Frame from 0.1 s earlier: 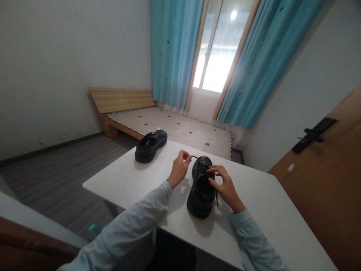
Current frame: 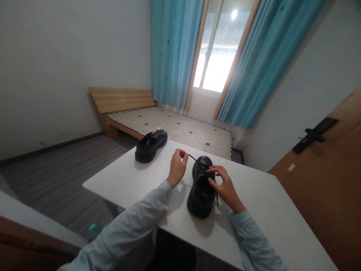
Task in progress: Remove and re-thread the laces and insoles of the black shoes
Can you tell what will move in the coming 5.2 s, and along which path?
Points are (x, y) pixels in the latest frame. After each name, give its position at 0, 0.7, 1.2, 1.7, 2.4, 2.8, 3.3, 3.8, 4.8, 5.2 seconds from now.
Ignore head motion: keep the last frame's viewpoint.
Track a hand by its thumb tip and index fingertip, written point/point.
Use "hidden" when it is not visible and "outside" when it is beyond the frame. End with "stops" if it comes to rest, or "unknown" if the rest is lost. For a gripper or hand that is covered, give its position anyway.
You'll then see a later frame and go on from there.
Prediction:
black shoelace: (200, 163) (207, 174) (211, 173) (210, 174) (206, 173) (207, 173) (206, 172) (205, 170) (206, 171) (198, 166)
left hand: (187, 155)/(186, 155) (206, 179)/(207, 171) (207, 176)/(207, 171) (205, 175)/(206, 172) (204, 176)/(204, 173) (207, 178)/(206, 173) (206, 175)/(205, 172) (205, 172)/(202, 171) (206, 171)/(203, 169) (196, 152)/(193, 168)

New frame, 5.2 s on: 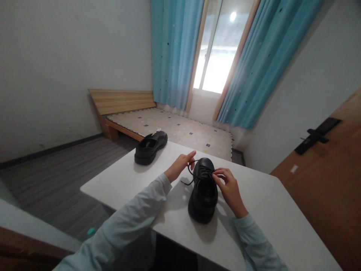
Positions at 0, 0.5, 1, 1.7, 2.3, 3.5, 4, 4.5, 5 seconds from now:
black shoelace: (199, 167) (210, 172) (212, 171) (213, 171) (214, 172) (217, 172) (219, 169) (212, 174) (207, 172)
left hand: (196, 152)/(193, 169) (208, 180)/(210, 166) (208, 184)/(212, 169) (207, 184)/(211, 168) (204, 185)/(209, 166) (203, 185)/(209, 167) (203, 185)/(209, 168) (205, 179)/(209, 168) (206, 174)/(203, 171)
right hand: (214, 175)/(213, 176) (214, 172)/(213, 174) (216, 171)/(215, 174) (216, 172)/(219, 171) (219, 173)/(217, 173) (226, 170)/(229, 173) (236, 166)/(239, 165) (213, 177)/(219, 161) (208, 182)/(212, 164)

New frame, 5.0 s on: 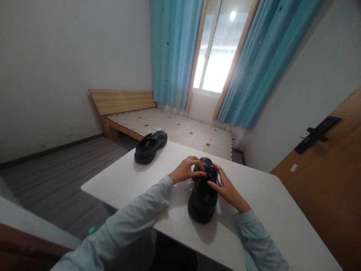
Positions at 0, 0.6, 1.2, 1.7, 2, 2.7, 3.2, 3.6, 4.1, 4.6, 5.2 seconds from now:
black shoelace: (207, 172) (206, 171) (203, 170) (205, 171) (205, 170) (202, 168) (202, 167) (208, 172) (213, 173) stops
left hand: (206, 175)/(203, 171) (205, 169)/(203, 169) (203, 163)/(200, 164) (206, 171)/(203, 171) (207, 172)/(203, 169) (202, 163)/(199, 160) (199, 158)/(196, 159) (200, 162)/(199, 166) (204, 172)/(209, 167) stops
right hand: (208, 182)/(212, 164) (208, 181)/(210, 165) (209, 181)/(211, 166) (208, 181)/(210, 166) (209, 180)/(210, 166) (209, 181)/(211, 166) (209, 181)/(211, 166) (218, 171)/(215, 170) (216, 173)/(217, 175) stops

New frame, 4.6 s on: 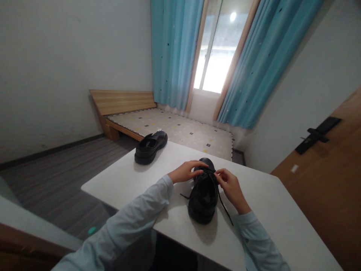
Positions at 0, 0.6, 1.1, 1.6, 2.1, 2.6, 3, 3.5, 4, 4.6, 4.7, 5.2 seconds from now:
black shoelace: (214, 174) (215, 174) (215, 173) (215, 173) (215, 172) (215, 174) (216, 174) (218, 175) (218, 170) (218, 169) (219, 168) (217, 183)
right hand: (214, 174)/(216, 176) (217, 173)/(216, 175) (217, 171)/(217, 174) (217, 174)/(221, 168) (219, 172)/(221, 171) (216, 173)/(217, 174) (217, 176)/(219, 179) (223, 177)/(225, 180) (230, 167)/(234, 169) (232, 166)/(236, 169) (232, 166)/(235, 168) (222, 172)/(222, 164)

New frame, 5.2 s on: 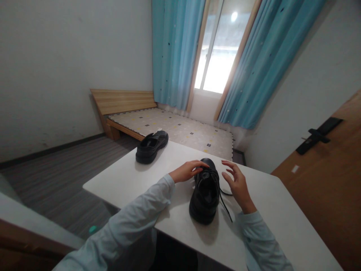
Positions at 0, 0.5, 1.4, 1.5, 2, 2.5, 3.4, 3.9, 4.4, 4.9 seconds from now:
black shoelace: (218, 183) (218, 183) (207, 170) (207, 170) (206, 169) (206, 169) (203, 168) (201, 167) (198, 164) (200, 162)
left hand: (203, 170)/(210, 167) (204, 171)/(208, 165) (207, 171)/(203, 171) (206, 170)/(203, 169) (205, 168)/(204, 169) (207, 171)/(203, 166) (204, 172)/(202, 167) (198, 168)/(199, 167) (190, 160)/(193, 159) (193, 157)/(193, 154)
right hand: (223, 172)/(223, 164) (209, 181)/(210, 166) (210, 181)/(210, 166) (210, 181)/(210, 166) (209, 181)/(210, 166) (210, 182)/(211, 167) (212, 185)/(213, 167) (216, 190)/(213, 168) stops

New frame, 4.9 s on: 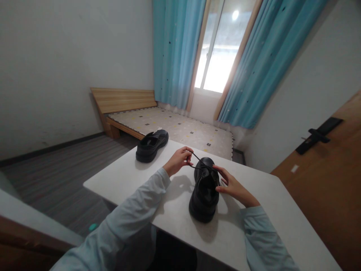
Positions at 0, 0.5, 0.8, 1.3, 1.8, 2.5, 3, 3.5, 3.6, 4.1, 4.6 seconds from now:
black shoelace: (199, 160) (200, 159) (199, 159) (211, 170) (210, 169) (214, 171) (216, 170) (216, 169) (217, 169) (217, 167) (219, 174)
left hand: (192, 155)/(193, 152) (191, 152)/(193, 151) (189, 152)/(192, 150) (200, 181)/(204, 175) (203, 169)/(204, 164) (204, 172)/(208, 165) (203, 166)/(207, 165) (205, 184)/(210, 165) (204, 187)/(211, 165) stops
right hand: (214, 188)/(213, 167) (214, 188)/(212, 167) (215, 188)/(213, 167) (219, 172)/(218, 173) (216, 173)/(216, 172) (218, 169)/(218, 171) (217, 172)/(218, 169) (216, 172)/(218, 174) (219, 170)/(220, 172) (223, 167)/(224, 170) (218, 175)/(220, 176)

